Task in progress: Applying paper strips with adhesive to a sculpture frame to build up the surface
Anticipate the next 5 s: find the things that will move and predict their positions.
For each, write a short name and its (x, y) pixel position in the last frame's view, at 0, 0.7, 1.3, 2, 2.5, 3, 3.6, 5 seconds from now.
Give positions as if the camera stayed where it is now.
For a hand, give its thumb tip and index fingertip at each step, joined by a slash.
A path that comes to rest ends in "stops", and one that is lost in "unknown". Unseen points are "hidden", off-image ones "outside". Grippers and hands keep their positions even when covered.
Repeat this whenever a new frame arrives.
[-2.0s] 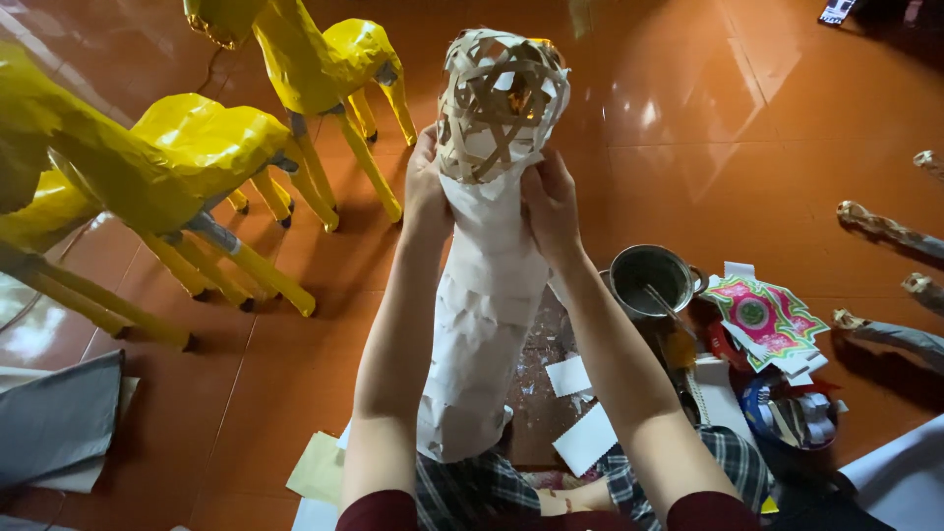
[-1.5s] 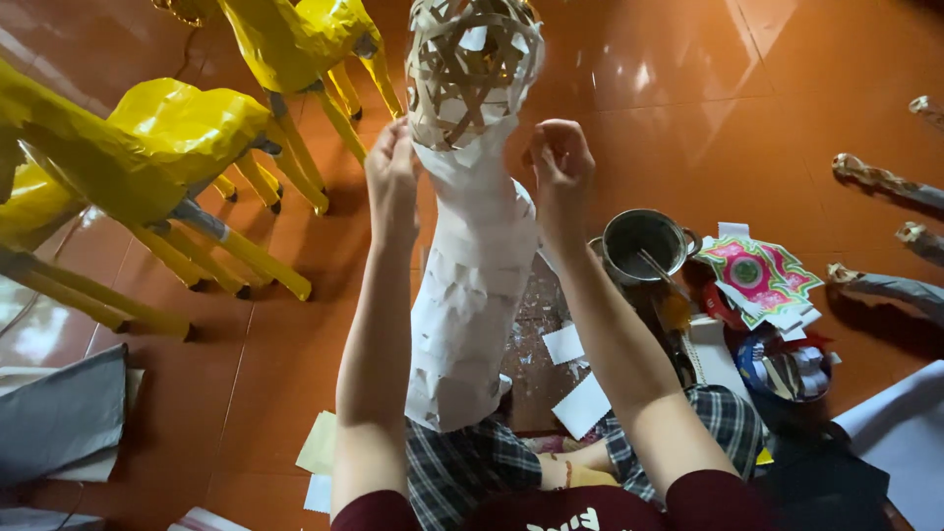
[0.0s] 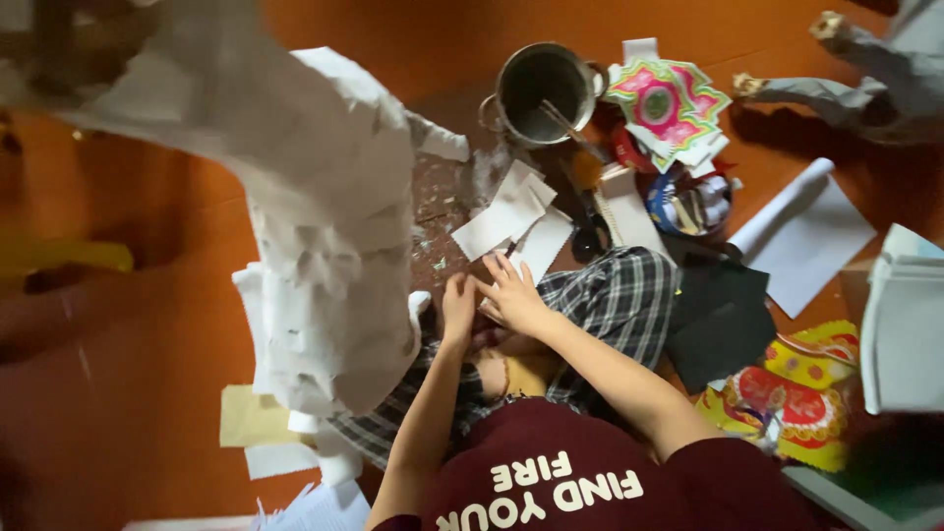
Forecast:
thin glue applicator stick: (575, 134) (575, 134) (575, 134) (576, 115) (564, 130) (528, 172) (514, 271) (464, 265)
short white paper strip: (491, 227) (521, 233) (499, 278) (491, 268) (470, 261) (473, 259) (462, 255) (444, 267)
left hand: (472, 277)/(464, 270) (504, 230)/(492, 231) (477, 287)/(474, 276) (475, 273)/(465, 250) (467, 281)/(446, 263) (471, 266)/(456, 246) (475, 287)/(459, 259) (454, 272)/(452, 271)
right hand: (483, 307)/(475, 280) (517, 280)/(510, 271) (524, 220)/(530, 195) (573, 129)/(575, 128) (592, 172)/(585, 150) (557, 181)/(549, 179) (565, 285)/(553, 273) (505, 275)/(481, 260)

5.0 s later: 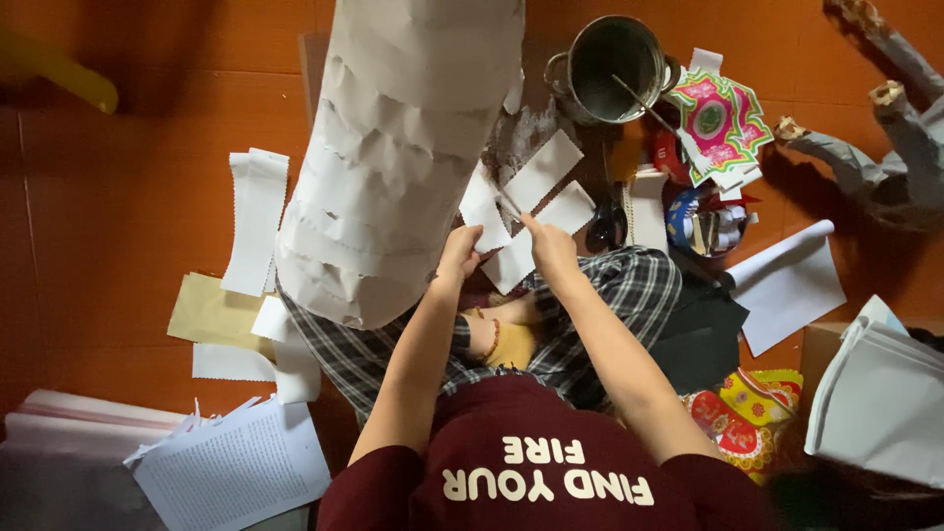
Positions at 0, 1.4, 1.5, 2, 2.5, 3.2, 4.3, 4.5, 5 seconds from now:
thin glue applicator stick: (512, 209) (660, 111) stops
short white paper strip: (482, 209) (516, 213) (516, 212) (507, 200) (526, 212) (500, 221) outside outside outside
left hand: (480, 221)/(474, 220) (501, 202)/(507, 203) (507, 199)/(516, 194) (485, 193)/(502, 190) (497, 201)/(515, 202) (460, 219)/(458, 194) outside outside outside
right hand: (540, 234)/(520, 213) (549, 214)/(553, 150) (540, 212)/(554, 155) (557, 197)/(564, 167) (546, 232)/(542, 227) (555, 233)/(558, 214) outside outside unknown

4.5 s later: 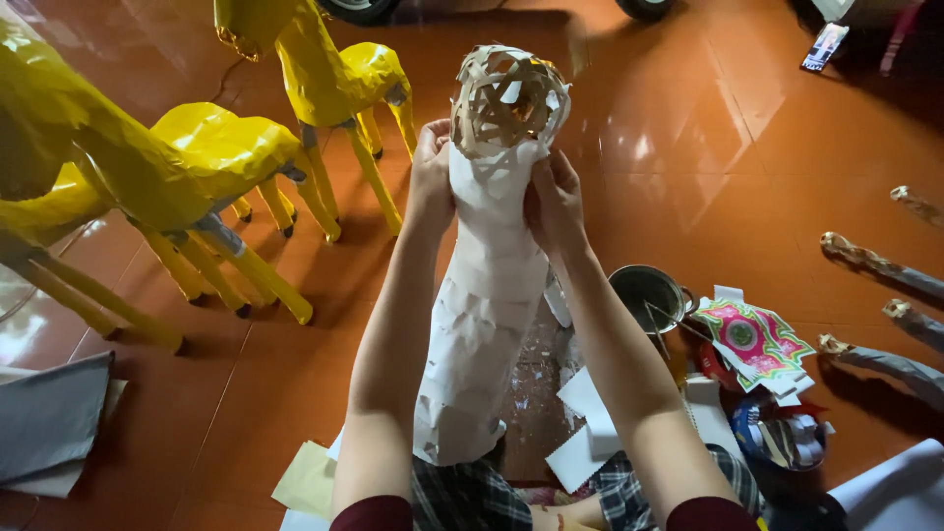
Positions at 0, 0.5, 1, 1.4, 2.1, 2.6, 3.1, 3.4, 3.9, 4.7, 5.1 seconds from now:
thin glue applicator stick: (656, 329) (656, 329) (656, 329) (656, 329) (656, 329) (651, 304) (625, 341) (559, 409) (560, 446) (563, 397) (567, 398)
white paper strip with serrated edge: (592, 413) (592, 413) (592, 413) (590, 398) (562, 412) (555, 387) (543, 434) (545, 431) (545, 431) (545, 423) (542, 424)
left hand: (457, 142)/(457, 124) (440, 144)/(492, 138) (369, 207)/(410, 172) (565, 479)/(571, 465) (560, 409)/(549, 400) (558, 405)/(545, 378) (534, 441)/(537, 441) (535, 435)/(535, 436) stops
right hand: (536, 155)/(536, 175) (545, 128)/(538, 138) (614, 249)/(612, 229) (603, 413)/(621, 396) (585, 417)/(581, 411) (658, 361)/(658, 334) (652, 387)/(640, 372) (597, 454)/(581, 437) (606, 506)/(595, 492) (595, 458)/(573, 427) (593, 455)/(576, 424)

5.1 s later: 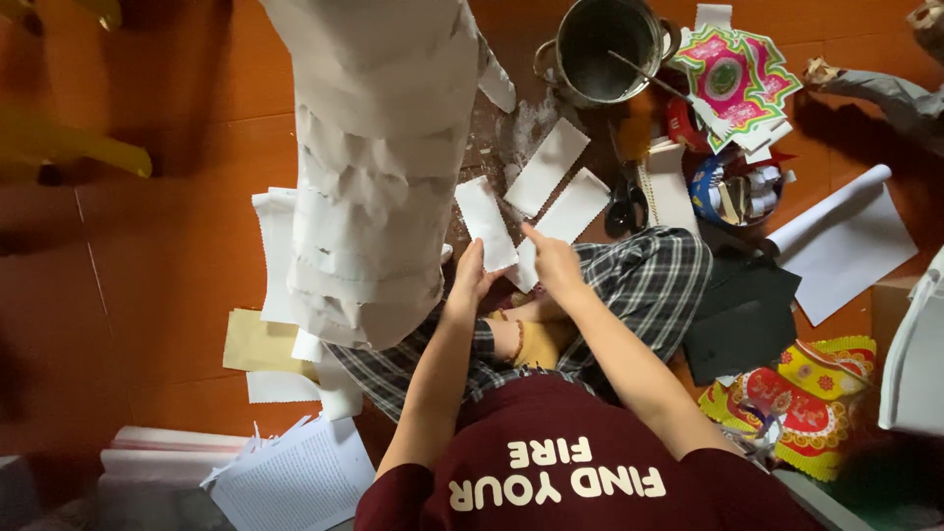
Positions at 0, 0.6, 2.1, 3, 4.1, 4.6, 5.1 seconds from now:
thin glue applicator stick: (510, 214) (623, 86) hidden hidden (661, 82) (661, 82) (634, 78)
white paper strip with serrated edge: (485, 223) (486, 215) outside outside hidden outside outside
long white paper strip: (565, 220) (565, 220) (565, 220) (565, 220) (565, 220) (571, 242) (582, 239)
stack of long white paper strips: (565, 220) (565, 220) (565, 220) (565, 220) (565, 220) (570, 242) (578, 238)
right hand: (541, 254)/(521, 225) (639, 131)/(630, 118) outside outside (560, 243)/(553, 236) (606, 155)/(602, 146) (645, 112)/(644, 103)

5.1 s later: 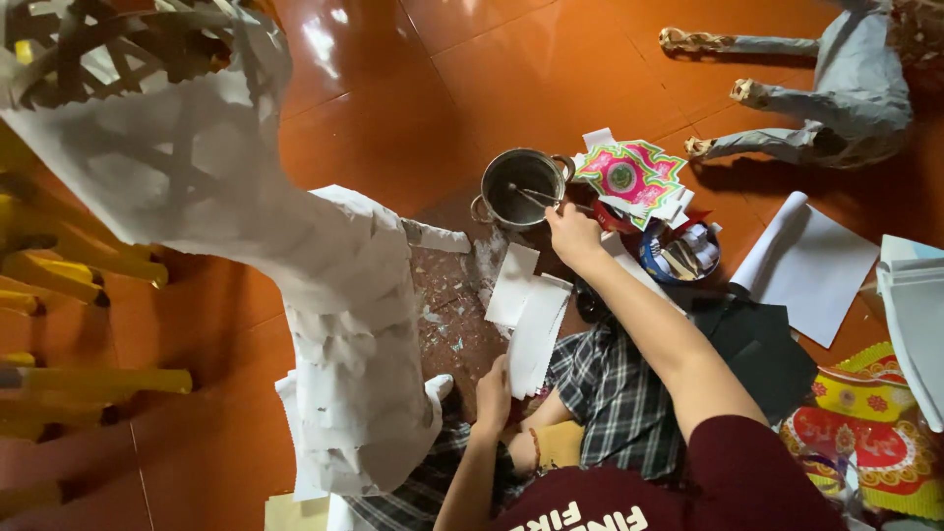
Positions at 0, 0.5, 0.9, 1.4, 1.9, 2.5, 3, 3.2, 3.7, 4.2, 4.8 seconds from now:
thin glue applicator stick: (537, 201) (520, 234) (520, 240) (487, 319) (473, 337) (502, 389) (462, 309) (455, 313) (461, 298) hidden hidden
long white paper strip: (537, 336) (526, 342) (458, 330) (474, 340) (470, 349) (472, 341) (470, 341) (471, 342) (453, 336) (472, 317) (172, 138)
left hand: (507, 373)/(509, 355) (498, 371)/(498, 357) (478, 359)/(468, 358) (486, 362)/(473, 346) (467, 349)/(458, 347) (458, 348)/(460, 354) (467, 359)/(467, 352) (469, 356)/(462, 359) (476, 382)/(477, 374) (461, 333)/(460, 327) outside
right hand: (556, 221)/(553, 215) (541, 265)/(536, 250) (536, 258)/(527, 266) (510, 331)/(493, 320) (497, 354)/(480, 343) (543, 407)/(529, 399) (491, 330)/(476, 318) (482, 330)/(469, 320) (490, 318)/(480, 309) (493, 334)/(462, 296) (379, 124)/(419, 140)

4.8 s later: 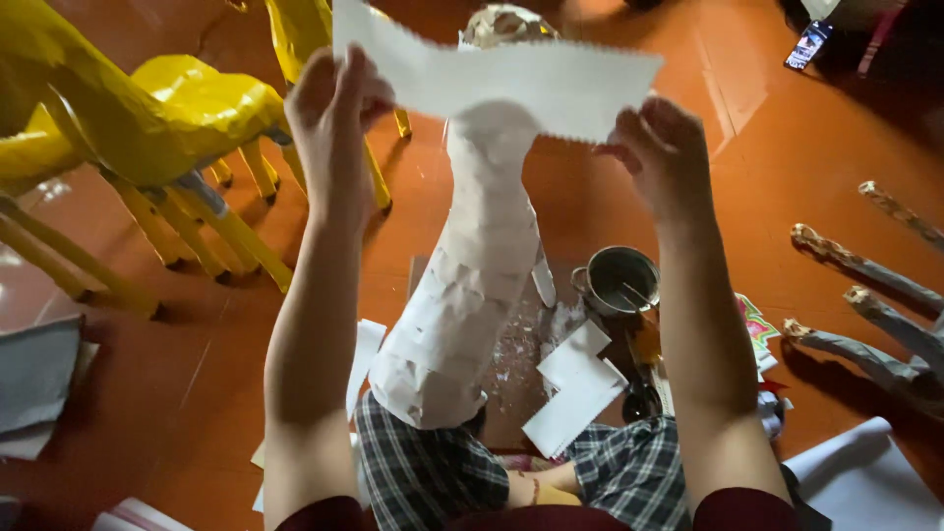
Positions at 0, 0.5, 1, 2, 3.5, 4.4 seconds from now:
white paper-covered horse sculpture: (479, 243) (479, 243) (479, 243) (479, 243) (478, 236) (525, 202)
long white paper strip: (497, 81) (511, 60) (512, 69) (499, 59) (493, 50) hidden
left hand: (357, 56)/(368, 78) outside/(423, 33) (465, 39)/(464, 72) (458, 57)/(459, 58) (332, 315)/(347, 313) (381, 367)/(372, 352)
right hand: (621, 119)/(638, 139) (582, 113)/(582, 127) (566, 105)/(558, 121) (548, 101)/(536, 108) (540, 266)/(540, 222) (564, 258)/(567, 248)

